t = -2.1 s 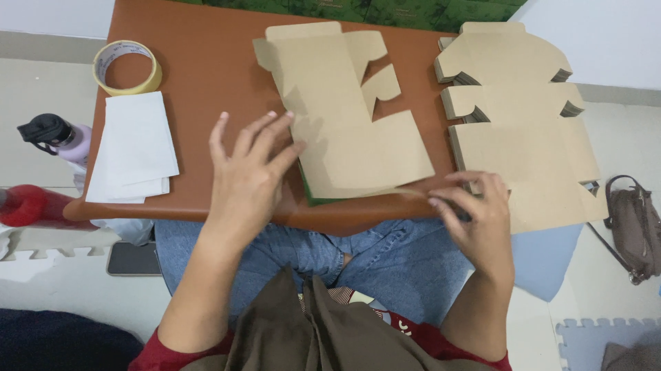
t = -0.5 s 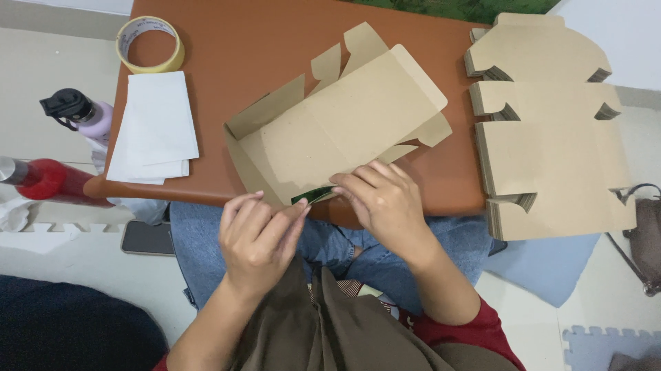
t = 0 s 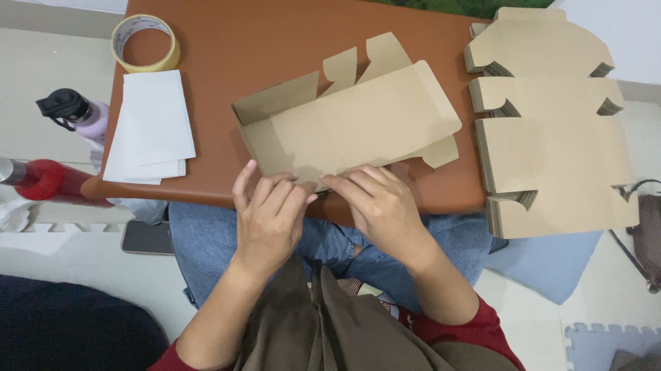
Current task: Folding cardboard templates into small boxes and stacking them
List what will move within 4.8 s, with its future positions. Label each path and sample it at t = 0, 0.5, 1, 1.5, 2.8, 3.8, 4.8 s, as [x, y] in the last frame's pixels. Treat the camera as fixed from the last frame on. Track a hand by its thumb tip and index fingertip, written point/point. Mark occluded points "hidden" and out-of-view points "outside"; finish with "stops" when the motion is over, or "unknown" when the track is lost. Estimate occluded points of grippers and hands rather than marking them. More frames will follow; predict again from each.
green and brown cardboard box: [336, 126] [334, 124] [337, 125] [340, 120] [352, 126] [368, 115] [363, 114]
left hand: [313, 191]/[311, 184] [310, 187]/[308, 185] [310, 188]/[310, 188] [314, 192]/[316, 186] [324, 206]/[333, 194] [333, 154]/[336, 156] [341, 156]/[344, 159]
right hand: [344, 186]/[325, 182] [404, 166]/[398, 165] [364, 166]/[360, 174] [351, 169]/[348, 177] [371, 179]/[361, 186] [381, 191]/[372, 183] [383, 191]/[368, 172]

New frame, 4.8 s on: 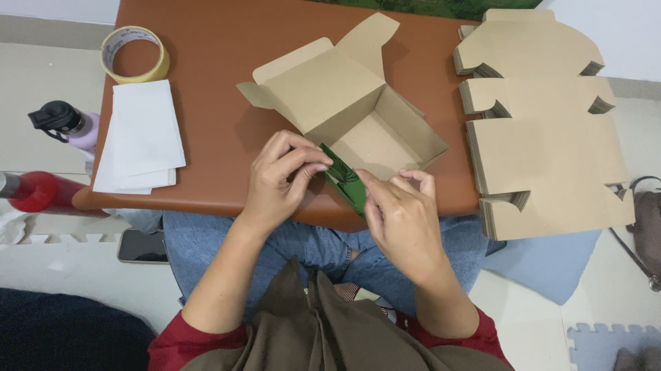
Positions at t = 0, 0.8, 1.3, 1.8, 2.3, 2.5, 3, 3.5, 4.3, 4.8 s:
green and brown cardboard box: [349, 117] [352, 112] [359, 112] [361, 105] [361, 105] [361, 105] [361, 105] [361, 105] [367, 107] [381, 112]
white paper napkin: [149, 127] [149, 127] [149, 127] [149, 127] [129, 130] [173, 157] [359, 143] [373, 148] [362, 156] [362, 156]
left hand: [327, 160]/[330, 162] [357, 217]/[347, 163] [330, 178]/[325, 176] [131, 173]/[137, 152] [161, 170]/[112, 129] [168, 164]/[142, 148] [288, 139]/[264, 106] [326, 133]/[334, 138] [323, 21]/outside [301, 100]/[292, 49]
right hand: [372, 194]/[356, 175] [402, 192]/[405, 159] [398, 180]/[394, 173] [208, 192]/[192, 177] [183, 151]/[160, 147] [230, 163]/[224, 148] [430, 142]/[435, 145] [388, 144]/[395, 158] [438, 49]/[478, 23] [450, 115]/[468, 66]

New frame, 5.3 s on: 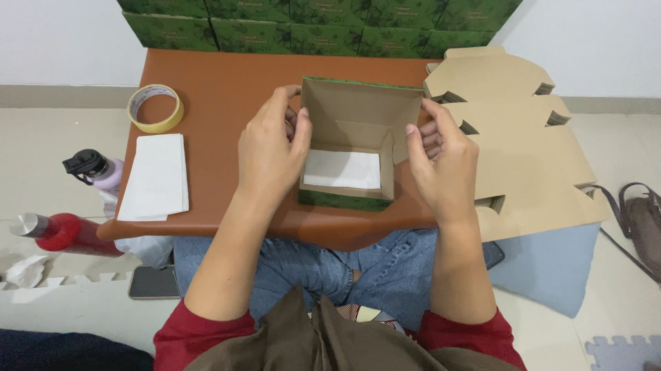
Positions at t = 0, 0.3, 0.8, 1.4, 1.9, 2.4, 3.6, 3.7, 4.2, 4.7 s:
green and brown cardboard box: [353, 142] [350, 145] [345, 145] [340, 158] [337, 160] [336, 158] [337, 157] [337, 157] [336, 159] [328, 148]
left hand: [301, 113]/[300, 94] [292, 126]/[294, 112] [289, 112]/[287, 103] [281, 165]/[285, 131] [284, 181]/[285, 141] [285, 198]/[301, 167] [305, 191]/[305, 187] [303, 193]/[304, 187] [294, 197]/[302, 195] [289, 189]/[289, 164]
right hand: [414, 129]/[421, 105] [423, 131]/[423, 109] [424, 140]/[427, 115] [399, 159]/[395, 125] [383, 180]/[375, 137] [406, 185]/[385, 165] [377, 188]/[373, 185] [378, 190]/[373, 186] [386, 193]/[373, 191] [369, 191]/[369, 169]

